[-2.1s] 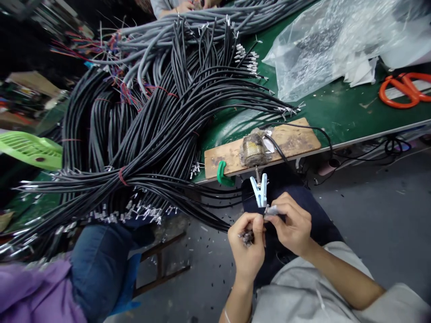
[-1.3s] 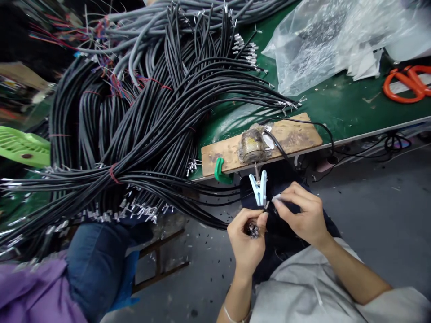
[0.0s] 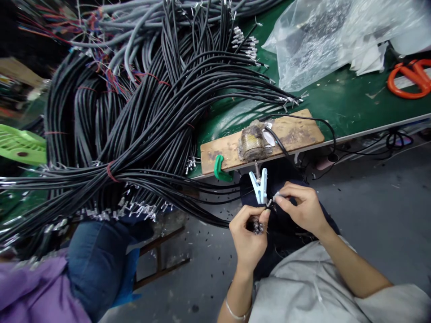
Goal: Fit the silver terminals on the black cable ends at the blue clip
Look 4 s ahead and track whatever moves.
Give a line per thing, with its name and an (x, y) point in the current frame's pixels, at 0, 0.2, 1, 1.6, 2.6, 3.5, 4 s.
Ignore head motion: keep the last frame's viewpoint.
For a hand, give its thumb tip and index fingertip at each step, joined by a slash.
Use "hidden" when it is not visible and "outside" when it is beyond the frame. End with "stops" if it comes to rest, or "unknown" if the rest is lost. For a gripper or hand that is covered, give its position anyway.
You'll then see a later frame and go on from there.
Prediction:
left hand: (267, 211)/(267, 217) (267, 211)/(267, 216) (266, 215)/(268, 233) (264, 223)/(261, 228) (263, 216)/(265, 222) (266, 226)/(271, 230) (279, 234)/(271, 237)
right hand: (275, 197)/(276, 204) (273, 201)/(272, 206) (270, 219)/(273, 230) (264, 171)/(258, 189) (275, 197)/(276, 201) (272, 215)/(266, 215) (274, 217)/(271, 225)

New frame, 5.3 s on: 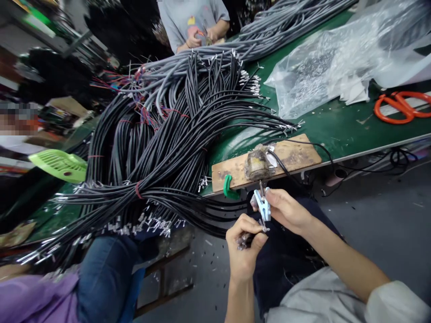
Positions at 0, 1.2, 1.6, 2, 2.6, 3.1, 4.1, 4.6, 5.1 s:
left hand: (266, 234)/(262, 234) (270, 236)/(266, 238) (265, 235)/(268, 243) (260, 234)/(266, 255) (271, 241)/(270, 244) (268, 239)/(264, 242) (277, 236)/(272, 236) (269, 236)/(268, 238) (263, 235)/(266, 255)
right hand: (263, 190)/(253, 206) (261, 235)/(263, 235) (271, 225)/(272, 237) (268, 230)/(265, 226) (271, 236)/(272, 237) (266, 192)/(255, 205) (263, 236)/(266, 233) (269, 222)/(268, 233) (268, 233)/(266, 230)

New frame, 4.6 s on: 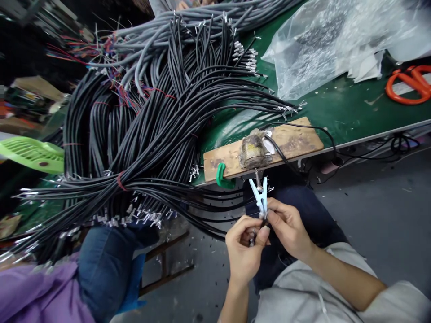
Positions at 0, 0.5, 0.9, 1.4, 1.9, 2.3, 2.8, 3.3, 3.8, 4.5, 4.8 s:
left hand: (266, 226)/(264, 228) (259, 226)/(262, 244) (267, 226)/(265, 238) (272, 232)/(264, 237) (264, 220)/(264, 223) (265, 227)/(270, 233) (269, 224)/(264, 230) (263, 227)/(266, 250) (272, 224)/(264, 236) (266, 223)/(271, 229) (265, 223)/(268, 232)
right hand: (266, 212)/(264, 223) (264, 224)/(262, 221) (268, 218)/(272, 222) (268, 184)/(265, 197) (265, 179)/(250, 194) (274, 194)/(272, 198) (263, 213)/(272, 224) (267, 226)/(264, 224) (266, 217)/(269, 220) (276, 216)/(277, 225) (275, 208)/(272, 211)

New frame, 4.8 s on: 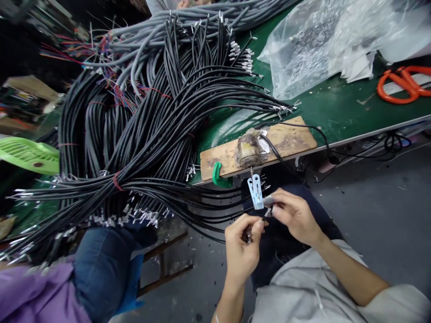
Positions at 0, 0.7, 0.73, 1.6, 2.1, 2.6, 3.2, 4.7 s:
black cable bundle with red band: (117, 182) (118, 180) (117, 181) (116, 183) (114, 181) (110, 178) (115, 181) (117, 183)
left hand: (261, 220)/(264, 230) (263, 219)/(262, 224) (263, 218)/(262, 224) (265, 230)/(262, 253) (262, 228)/(259, 235) (258, 214)/(260, 222) (268, 220)/(264, 205) (261, 224)/(262, 232)
right hand: (271, 206)/(268, 209) (269, 209)/(271, 213) (269, 210)/(271, 215) (268, 240)/(275, 252) (259, 185)/(264, 199) (259, 173)/(249, 191) (256, 224)/(255, 221) (262, 218)/(266, 222)

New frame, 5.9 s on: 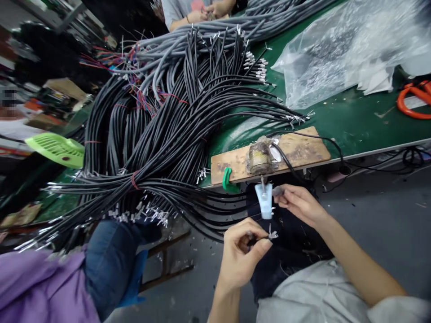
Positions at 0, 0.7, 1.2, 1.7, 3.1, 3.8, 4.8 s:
left hand: (269, 236)/(269, 241) (266, 230)/(266, 235) (265, 233)/(265, 252) (271, 233)/(270, 239) (272, 240)/(267, 247) (268, 224)/(265, 230) (205, 230)/(202, 229)
right hand: (282, 192)/(274, 196) (266, 220)/(263, 225) (266, 234)/(267, 233) (272, 227)/(272, 230) (270, 226)/(277, 237) (270, 186)/(256, 204) (278, 195)/(276, 188)

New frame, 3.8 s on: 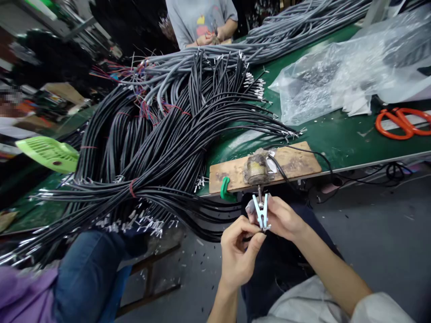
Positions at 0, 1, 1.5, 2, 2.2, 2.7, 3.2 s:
black cable bundle with red band: (133, 188) (135, 187) (142, 184) (135, 192) (153, 184) outside (97, 240)
left hand: (264, 233)/(262, 240) (200, 240)/(196, 240) (233, 215)/(231, 207) (219, 218)/(226, 208) (215, 234)/(217, 222) unknown
right hand: (267, 195)/(253, 213) (274, 205)/(271, 197) (265, 207)/(263, 206) (224, 254)/(223, 248) (126, 217)/(109, 188) unknown

